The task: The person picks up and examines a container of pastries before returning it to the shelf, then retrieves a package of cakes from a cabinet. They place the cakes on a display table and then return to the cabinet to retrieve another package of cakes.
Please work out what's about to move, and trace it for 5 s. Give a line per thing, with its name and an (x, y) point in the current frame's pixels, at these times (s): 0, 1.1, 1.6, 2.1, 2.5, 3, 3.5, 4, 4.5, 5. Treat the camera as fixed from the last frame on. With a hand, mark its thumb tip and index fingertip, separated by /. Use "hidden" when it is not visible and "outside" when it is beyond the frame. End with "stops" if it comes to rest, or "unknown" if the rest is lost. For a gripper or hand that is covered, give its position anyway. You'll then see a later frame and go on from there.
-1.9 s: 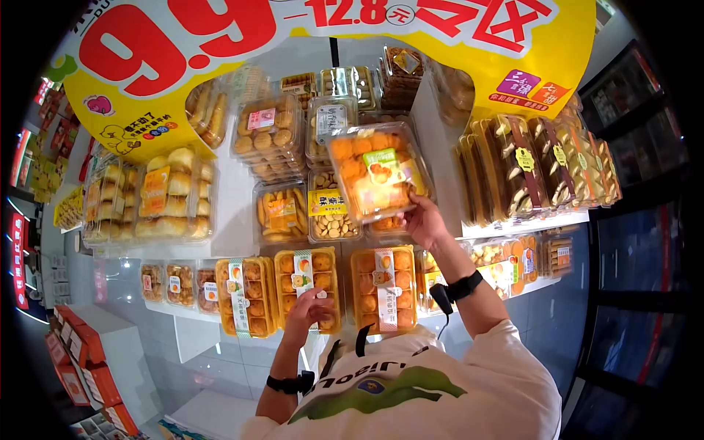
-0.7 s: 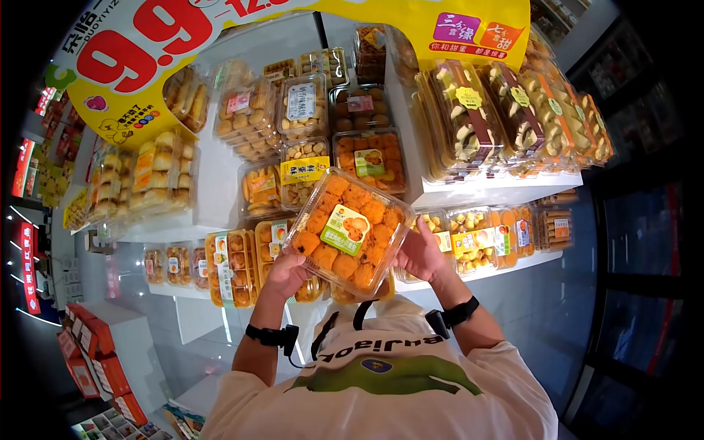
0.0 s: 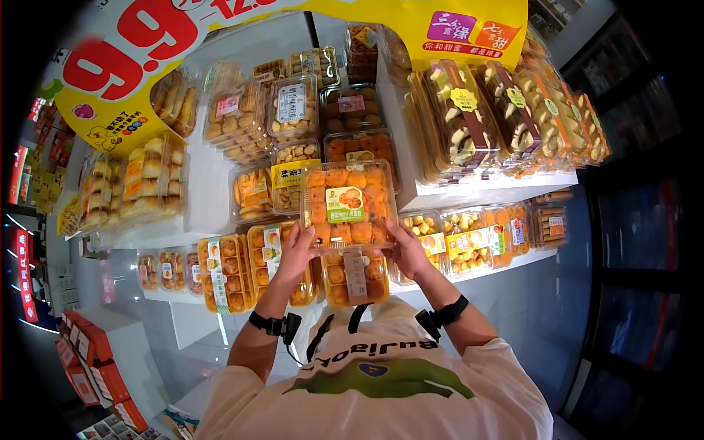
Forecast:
clear box of orange pastries with green label: (349, 205) (364, 161) (363, 162) (363, 163) (360, 162) (358, 158) (299, 147) (273, 238) (279, 294) (273, 304)
clear box of orange pastries with green label: (361, 151) (361, 151) (361, 151) (361, 151) (361, 151) (361, 151) (361, 151) (361, 151) (358, 166) (344, 178)
left hand: (311, 226)/(312, 216) (351, 182)/(323, 166) (339, 195)/(330, 167) (336, 197)/(327, 171) (343, 195)/(319, 167) (344, 170)/(328, 175) (257, 185)/(263, 177) (239, 284)/(241, 264) (255, 334)/(255, 315) (256, 343)/(261, 324)
right hand: (391, 221)/(381, 218) (400, 197)/(393, 198) (406, 218)/(398, 213) (408, 237)/(404, 233) (417, 241)/(411, 239) (411, 233)/(405, 233) (417, 234)/(410, 235) (383, 187)/(376, 193) (373, 182)/(369, 184) (368, 196)/(364, 195)

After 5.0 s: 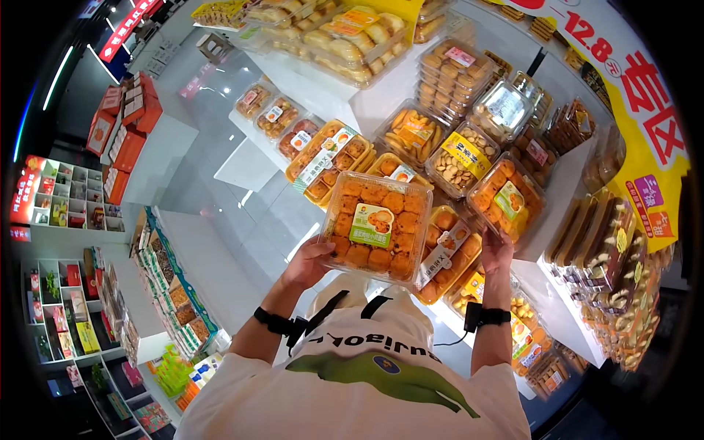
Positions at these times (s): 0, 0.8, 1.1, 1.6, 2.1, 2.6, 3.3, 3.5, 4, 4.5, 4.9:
clear box of orange pastries with green label: (377, 227) (275, 243) hidden hidden hidden hidden hidden hidden hidden hidden hidden
clear box of orange pastries with green label: (506, 198) (307, 244) (232, 258) (215, 261) (217, 295) (266, 303) (279, 311) (280, 311) (266, 306) (219, 276) (178, 249)
left hand: (331, 241)/(345, 230) (248, 255)/(273, 241) (215, 263)/(237, 250) (205, 267)/(223, 259) unknown
right hand: (501, 226)/(497, 222) (325, 288)/(332, 274) (257, 291)/(268, 280) (246, 291)/(250, 295) (243, 327)/(271, 346) (285, 323)/(321, 302) (306, 328)/(332, 302) (305, 328)/(332, 303) (293, 322)/(315, 299) (247, 294)/(267, 279) (188, 269)/(210, 257)

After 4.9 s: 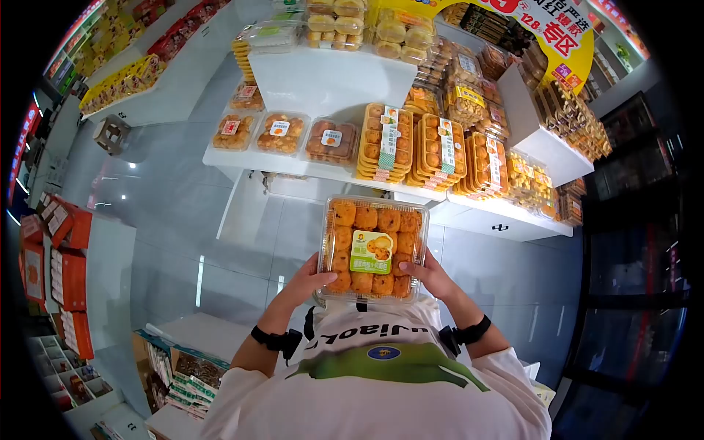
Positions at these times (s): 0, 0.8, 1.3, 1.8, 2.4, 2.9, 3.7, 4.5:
clear box of orange pastries with green label: (373, 249) (502, 275) (527, 278) (543, 244) (557, 209) (562, 202) (534, 146) (562, 153)
left hand: (336, 274)/(337, 251) (446, 278)/(446, 259) (513, 285)/(487, 271) unknown
right hand: (403, 261)/(403, 236) (497, 282)/(496, 258) (541, 290)/(532, 277) unknown

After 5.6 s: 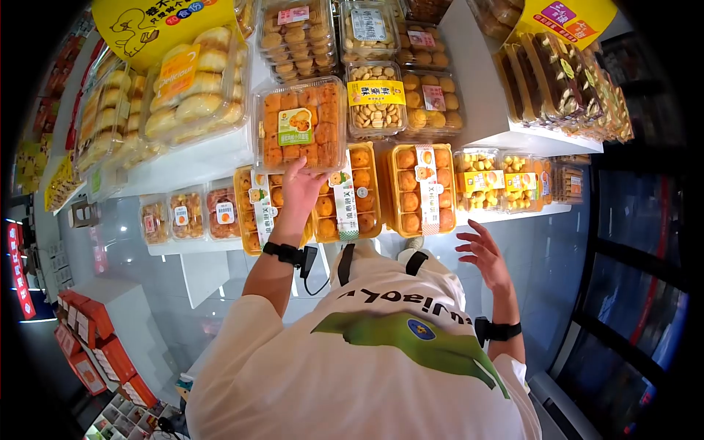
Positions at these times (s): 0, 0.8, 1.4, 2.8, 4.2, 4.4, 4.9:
clear box of orange pastries with green label: (299, 125) (309, 98) (309, 103) (319, 204) hidden hidden hidden
left hand: (304, 156)/(309, 153) (314, 116)/(309, 119) (309, 124)/(306, 125) (298, 373)/(297, 364) (223, 311)/(224, 306) (223, 281)/(223, 276) (244, 249)/(244, 244)
right hand: (474, 240)/(469, 220) (479, 247)/(478, 228) (486, 250)/(485, 229) (438, 300)/(434, 299) (264, 265)/(269, 264) (278, 235)/(281, 237) (311, 208)/(306, 207)

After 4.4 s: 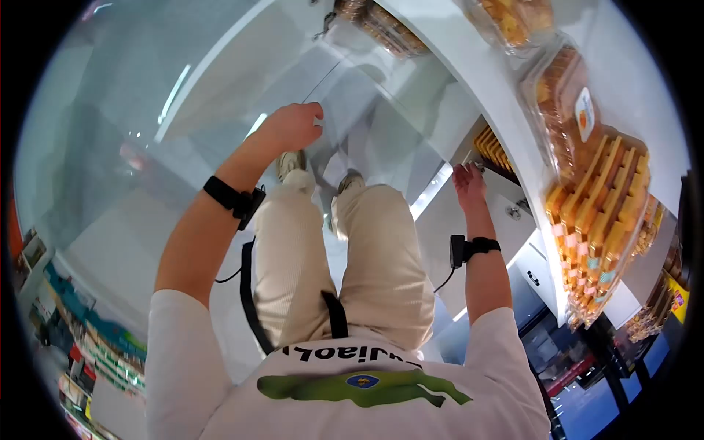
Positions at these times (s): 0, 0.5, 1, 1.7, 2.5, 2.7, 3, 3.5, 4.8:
yellow tray of cakes with purple label: hidden (515, 160) (515, 160) (517, 163) (507, 159) (486, 145) (432, 128) (420, 148) hidden
left hand: (320, 128)/(321, 117) (365, 103)/(367, 96) (403, 130)/(403, 126) (402, 139)/(402, 136) (410, 134)/(408, 131) (425, 97)/(419, 105) (419, 87)/(421, 90) (401, 115)/(412, 98) unknown
right hand: (473, 161)/(466, 163) (506, 169)/(498, 160) (526, 172)/(520, 161) (525, 168)/(519, 163) (518, 164)/(516, 158) (487, 164)/(491, 158) (445, 172)/(448, 156) (459, 192)/(443, 168) outside/(570, 376)

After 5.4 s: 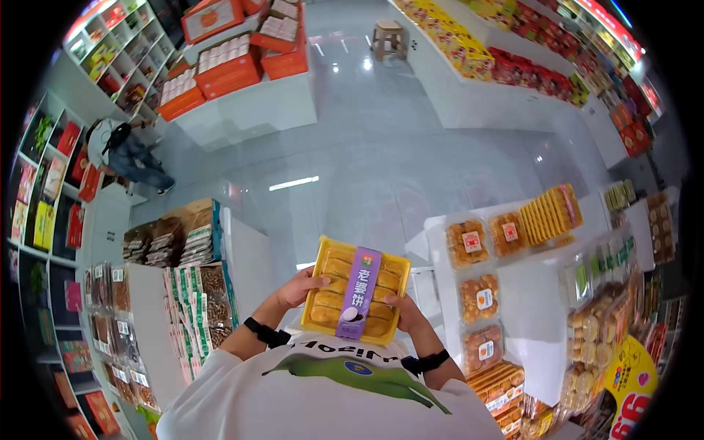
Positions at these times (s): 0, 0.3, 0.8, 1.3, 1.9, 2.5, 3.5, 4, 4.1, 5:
yellow tray of cakes with purple label: (357, 291) (289, 235) (277, 164) (364, 94) (476, 88) (557, 124) (603, 199) (585, 246) (578, 252) (563, 257)
left hand: (327, 279)/(339, 269) (247, 237)/(264, 227) (248, 181)/(261, 176) (340, 90)/(350, 92) (465, 72)/(472, 82) (555, 111)/(554, 116) (611, 198)/(610, 207) (595, 251)/(591, 257) (588, 258)/(584, 263) (576, 262)/(572, 274)
right hand: (385, 295)/(376, 283) (316, 243)/(312, 232) (295, 169)/(298, 162) (387, 107)/(386, 105) (487, 102)/(489, 109) (559, 132)/(556, 137) (598, 193)/(594, 202) (580, 237)/(573, 240) (574, 242)/(566, 243) (551, 249)/(544, 248)

